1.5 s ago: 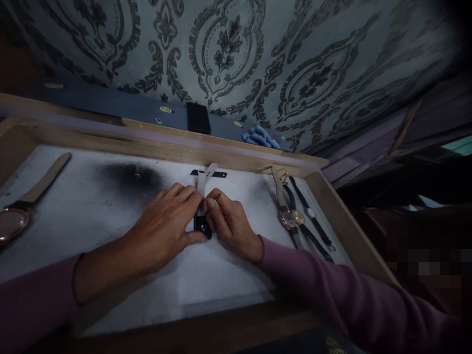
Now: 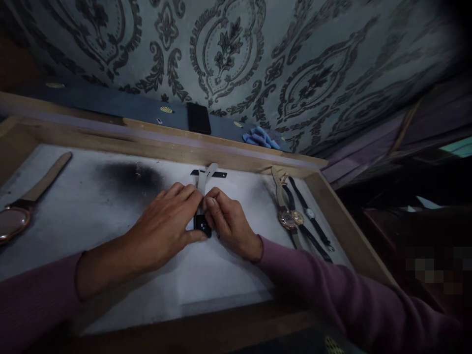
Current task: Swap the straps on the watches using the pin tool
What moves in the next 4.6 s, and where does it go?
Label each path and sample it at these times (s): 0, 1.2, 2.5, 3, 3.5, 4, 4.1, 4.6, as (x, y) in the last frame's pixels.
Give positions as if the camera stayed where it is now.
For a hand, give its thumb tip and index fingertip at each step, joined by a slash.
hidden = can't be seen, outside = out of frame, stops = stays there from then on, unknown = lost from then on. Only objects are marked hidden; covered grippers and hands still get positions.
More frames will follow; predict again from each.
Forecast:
black square smartwatch body: (202, 225) (202, 225) (201, 220) (190, 225) (197, 218) (208, 211) (211, 207) (211, 212)
white strap half with buckle: (201, 184) (201, 183) (206, 185) (199, 180) (194, 171) (163, 176) (154, 176) hidden
left hand: (204, 229)/(200, 215) (203, 230)/(199, 216) (203, 225)/(206, 211) (197, 204)/(194, 205) (208, 201)/(190, 181) (194, 201)/(202, 196) (197, 204)/(204, 193) (195, 210)/(201, 212)
right hand: (207, 198)/(207, 212) (207, 199)/(208, 212) (221, 189)/(215, 206) (216, 189)/(209, 203) (192, 223)/(200, 228) (205, 214)/(211, 221) (208, 209)/(215, 217) (206, 215)/(214, 222)

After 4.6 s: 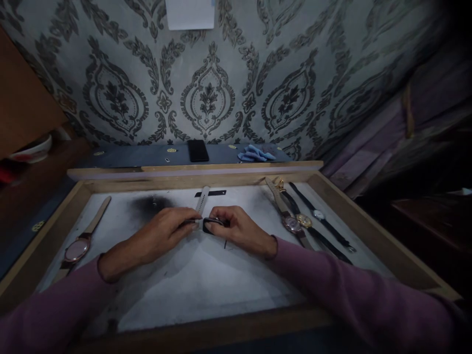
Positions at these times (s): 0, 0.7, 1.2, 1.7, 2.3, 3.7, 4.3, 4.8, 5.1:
black square smartwatch body: (211, 225) (213, 221) (216, 212) (219, 213) (232, 223) (225, 238) stops
left hand: (196, 224)/(202, 226) (210, 229)/(203, 245) (206, 224)/(203, 233) (208, 229)/(201, 234) (203, 227)/(190, 238) (188, 210)/(201, 205) (190, 215)/(209, 219) (191, 210)/(200, 210) (191, 216)/(203, 218)
right hand: (205, 227)/(212, 232) (209, 212)/(217, 224) (214, 203)/(221, 214) (216, 204)/(221, 216) (230, 209)/(232, 219) (227, 213)/(217, 210) (220, 227)/(219, 228) (223, 215)/(224, 218) (222, 216)/(223, 220)

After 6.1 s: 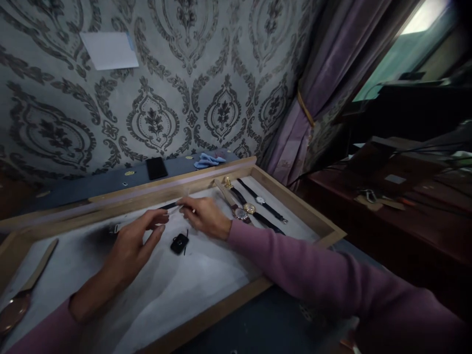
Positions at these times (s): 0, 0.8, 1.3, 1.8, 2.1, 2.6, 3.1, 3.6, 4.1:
white strap half with holes: (174, 209) (183, 203) (177, 208) (172, 213) (172, 207) (177, 208) (173, 211) (175, 210) (155, 213)
left hand: (164, 229)/(169, 219) (168, 245)/(172, 240) (174, 235)/(171, 234) (168, 233)/(163, 230) (166, 231)/(161, 229) (164, 230)/(161, 230) (155, 218)/(158, 222) (155, 222)/(166, 218) (148, 218)/(154, 226)
right hand: (184, 209)/(175, 206) (181, 210)/(175, 207) (174, 215)/(168, 212) (176, 207)/(172, 195) (168, 217)/(169, 206) (168, 214)/(179, 217) (168, 212)/(177, 220) (165, 215)/(174, 221) (162, 226)/(168, 232)

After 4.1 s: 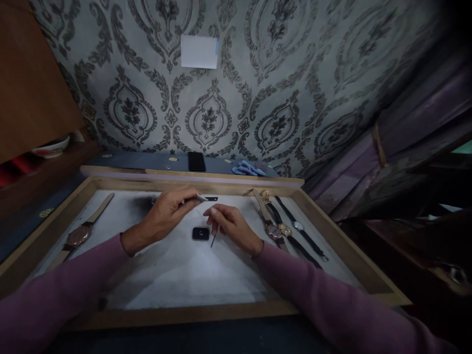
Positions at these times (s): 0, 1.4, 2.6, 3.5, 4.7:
black square smartwatch body: (201, 234) (201, 220) (209, 210) (212, 204) (216, 223)
white strap half with holes: (201, 199) (196, 197) (199, 202) (201, 204) (209, 226)
left hand: (201, 201)/(202, 210) (200, 202)/(191, 208) (206, 205)/(199, 210) (204, 205)/(200, 218) (213, 223)/(207, 238)
right hand: (206, 212)/(205, 220) (205, 225)/(197, 219) (210, 207)/(210, 209) (213, 200)/(202, 198) (209, 200)/(207, 221)

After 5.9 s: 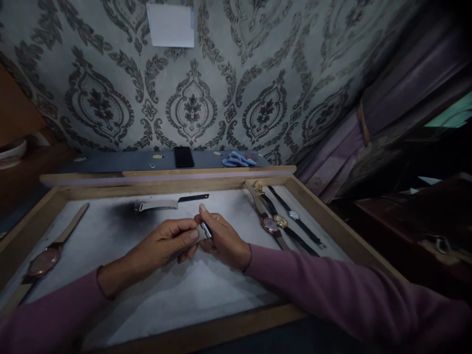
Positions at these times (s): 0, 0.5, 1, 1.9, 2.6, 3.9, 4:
black square smartwatch body: (206, 229) (200, 225) (199, 233) (203, 237) (202, 239) stops
white strap half with holes: (199, 234) (185, 224) (183, 227) (192, 237) (193, 239) stops
left hand: (201, 232)/(196, 251) (194, 217)/(189, 233) (196, 219)/(189, 237) (193, 231)/(185, 251) (193, 236)/(187, 253) (193, 239)/(185, 257) (193, 238)/(185, 257)
right hand: (199, 202)/(197, 228) (191, 214)/(194, 217) (190, 246)/(192, 243) (196, 253)/(190, 235) (196, 255)/(189, 240) stops

